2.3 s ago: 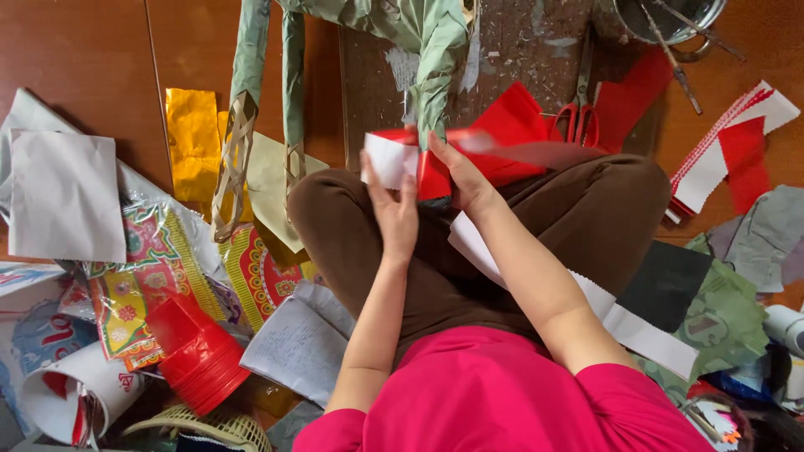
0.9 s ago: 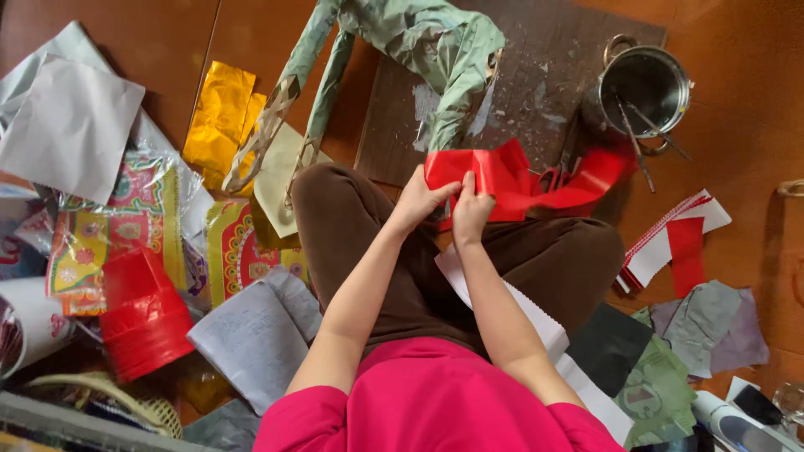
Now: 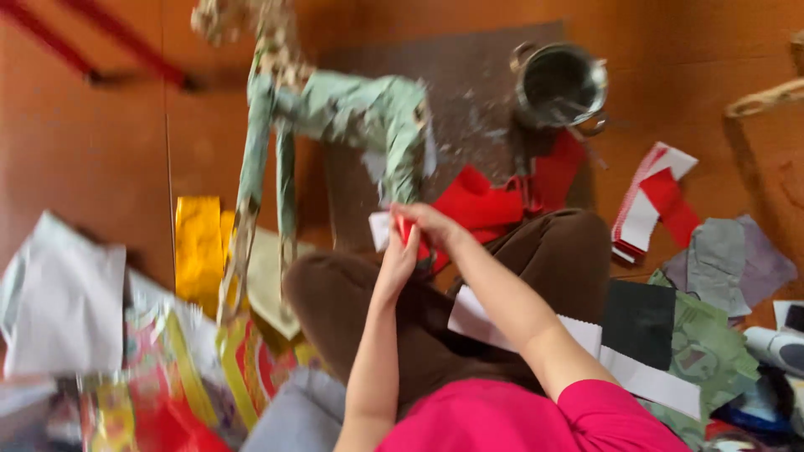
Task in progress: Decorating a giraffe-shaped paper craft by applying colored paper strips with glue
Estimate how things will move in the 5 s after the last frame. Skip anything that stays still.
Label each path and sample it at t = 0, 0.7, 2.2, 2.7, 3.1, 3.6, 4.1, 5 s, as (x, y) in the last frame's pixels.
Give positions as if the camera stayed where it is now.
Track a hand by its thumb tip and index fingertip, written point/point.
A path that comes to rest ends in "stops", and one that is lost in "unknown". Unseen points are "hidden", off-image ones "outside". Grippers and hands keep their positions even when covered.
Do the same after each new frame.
giraffe-shaped bamboo and paper frame: (333, 110) (357, 114) (352, 121) (353, 121) (350, 120) (349, 117) (336, 120) (342, 116)
long red paper strip with white back: (400, 230) (365, 174) (454, 209) (403, 230) (370, 198) (434, 214) (457, 198) (394, 214)
left hand: (420, 221)/(401, 207) (356, 170)/(351, 144) (428, 229)/(401, 204) (427, 231)/(391, 207) (374, 173)/(335, 154) (414, 207)/(397, 192) (418, 216)/(403, 205) (410, 212)/(365, 183)
right hand: (394, 204)/(396, 219) (388, 239)/(392, 200) (402, 227)/(416, 213) (397, 195)/(387, 198) (382, 239)/(391, 203) (420, 198)/(441, 189) (518, 175)/(523, 180) (405, 170)/(385, 191)

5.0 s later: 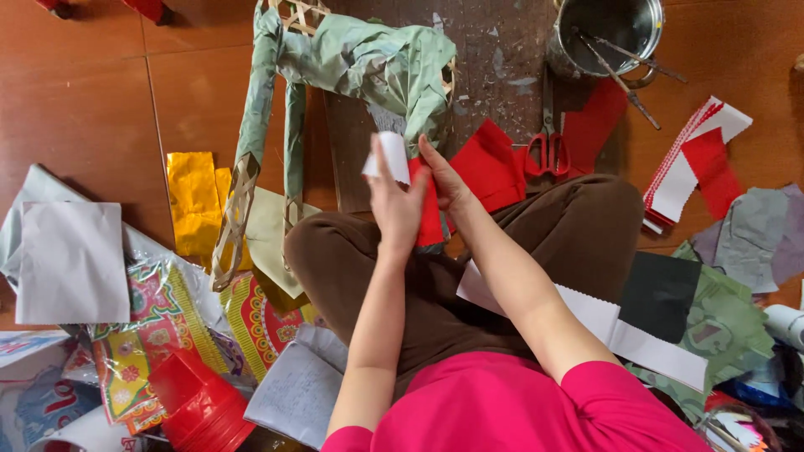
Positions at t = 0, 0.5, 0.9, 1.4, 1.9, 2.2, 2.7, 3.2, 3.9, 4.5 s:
giraffe-shaped bamboo and paper frame: (349, 56) (355, 52) (341, 52) (344, 53) (349, 55) (350, 55) (356, 45) (354, 49) (351, 39) (345, 53)
long red paper strip with white back: (408, 176) (457, 134) (436, 145) (436, 147) (438, 152) (430, 162) (445, 157) (429, 152) (425, 172) (419, 184)
left hand: (427, 174)/(376, 141) (483, 158)/(470, 122) (418, 143)/(417, 142) (422, 143)/(415, 149) (433, 153)/(422, 157) (442, 161)/(425, 157) (451, 163)/(414, 137) (444, 170)/(411, 141) (414, 137)/(366, 132) (397, 125)/(411, 125)
right hand: (422, 125)/(398, 147) (423, 145)/(438, 136) (443, 129)/(456, 134) (409, 206)/(431, 184) (410, 205)/(431, 177) (397, 204)/(435, 173) (470, 141)/(477, 158) (417, 147)/(438, 133) (424, 103)/(420, 129) (417, 113)/(415, 143)

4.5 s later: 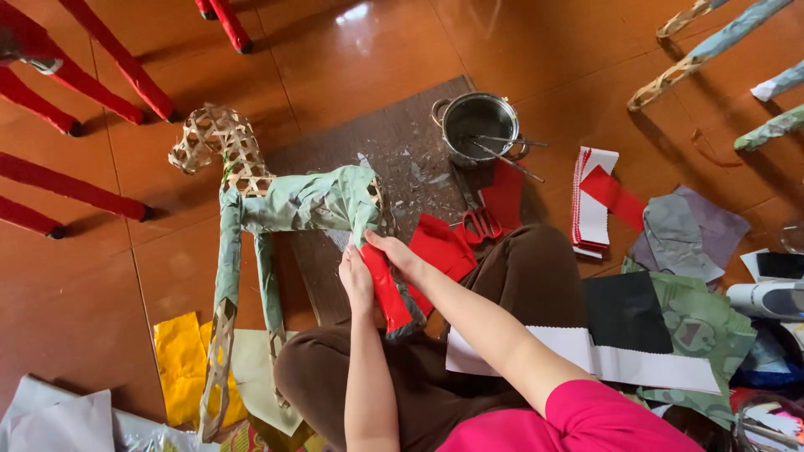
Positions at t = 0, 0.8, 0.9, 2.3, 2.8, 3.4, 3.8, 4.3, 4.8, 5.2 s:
giraffe-shaped bamboo and paper frame: (299, 203) (304, 206) (305, 205) (309, 205) stops
long red paper strip with white back: (383, 282) (391, 289) (391, 290) (406, 276) (403, 263) (393, 258) (392, 264) (399, 277) (396, 275) (393, 272)
thin glue brush: (507, 162) (502, 154) (496, 141) (348, 229) (368, 317) (356, 282) (375, 293) (504, 137) (507, 161) (507, 161)
left hand: (351, 242)/(364, 239) (357, 247)/(369, 255) (358, 248)/(369, 254) (367, 248)/(373, 238) (346, 258)/(371, 241) (338, 260)/(364, 240) (336, 259)/(369, 239) (356, 247)/(367, 237) (362, 245)/(368, 238) (361, 243)/(365, 233)
right hand: (365, 229)/(370, 251) (500, 158)/(498, 154) (507, 157)/(502, 152) (398, 259)/(393, 238) (386, 326)/(389, 321) (371, 301)/(377, 299) (383, 316)/(392, 316) (514, 137)/(508, 134) (413, 262)/(408, 254) (391, 299)/(398, 268)

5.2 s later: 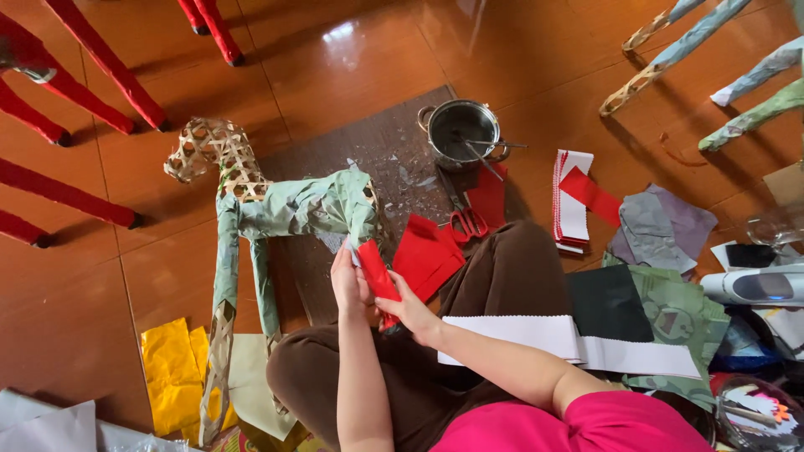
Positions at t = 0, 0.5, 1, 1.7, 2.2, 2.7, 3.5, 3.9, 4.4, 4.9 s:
giraffe-shaped bamboo and paper frame: (294, 210) (291, 209) (294, 209) (294, 212) (290, 207) (289, 203) (287, 209) (302, 168) (304, 161) (291, 164)
long red paper strip with white back: (377, 274) (380, 273) (389, 292) (379, 281) (374, 276) (380, 294) (369, 282) (385, 209) (404, 178) (404, 178)
left hand: (344, 246)/(348, 236) (356, 236)/(348, 231) (375, 248)/(354, 213) (348, 259)/(346, 249) (345, 243)/(343, 231) (355, 242)/(337, 226) (198, 410)/(181, 410) (239, 334)/(236, 320) (290, 343)/(281, 321) (320, 339)/(341, 326)
right hand: (375, 300)/(382, 270) (372, 302)/(377, 269) (378, 317)/(375, 272) (376, 308)/(382, 279) (367, 301)/(374, 272) (358, 248)/(366, 246) (372, 322)/(366, 294) (399, 239)/(395, 221) (553, 257)/(545, 254) (574, 302)/(575, 300)

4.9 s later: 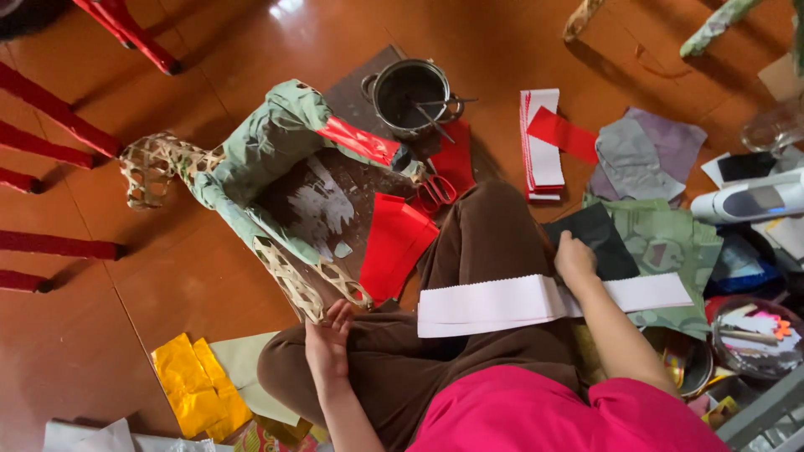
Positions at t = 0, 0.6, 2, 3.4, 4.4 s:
giraffe-shaped bamboo and paper frame: (254, 153) (259, 151) (283, 174) (271, 193) (263, 155)
black paper sheet: (595, 244) (394, 264) (335, 308) (301, 314) (344, 290)
left hand: (313, 320)/(332, 305) (357, 283)/(385, 273) (323, 332)/(332, 320) (329, 302)/(324, 302) (332, 279)/(309, 270)
right hand: (567, 248)/(568, 247) (384, 313)/(385, 305) (393, 310)/(365, 263) (320, 302)/(311, 289) (377, 243)/(362, 241)

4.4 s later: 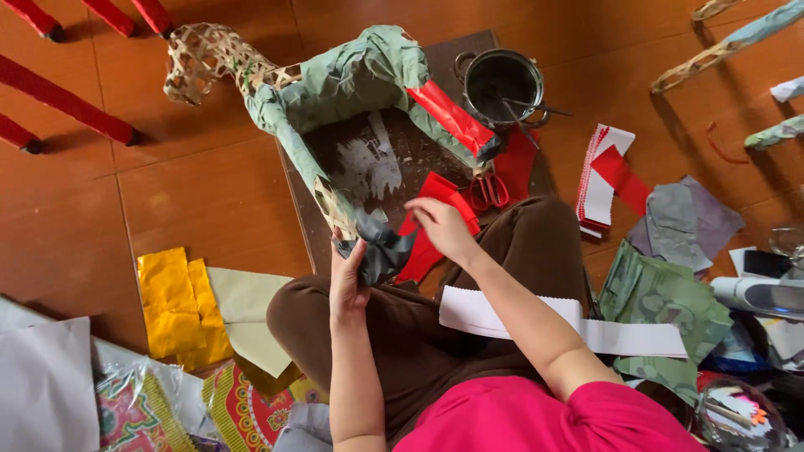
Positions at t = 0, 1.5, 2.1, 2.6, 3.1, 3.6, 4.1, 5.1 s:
black paper sheet: (377, 251) (363, 252) (361, 260) (360, 259) (359, 260) (359, 261) (352, 258) (345, 262)
left hand: (361, 237)/(334, 222) (359, 238)/(338, 224) (349, 239)/(339, 225) (353, 235)/(352, 234) (356, 237)/(351, 238) (349, 233)/(350, 223) (343, 235)/(343, 220) (340, 237)/(336, 238)
right hand: (417, 214)/(403, 207) (364, 251)/(368, 233) (360, 249)/(361, 247) (347, 242)/(356, 244) (355, 226)/(353, 225) (362, 253)/(363, 216) (462, 311)/(456, 284) (467, 277)/(467, 279)

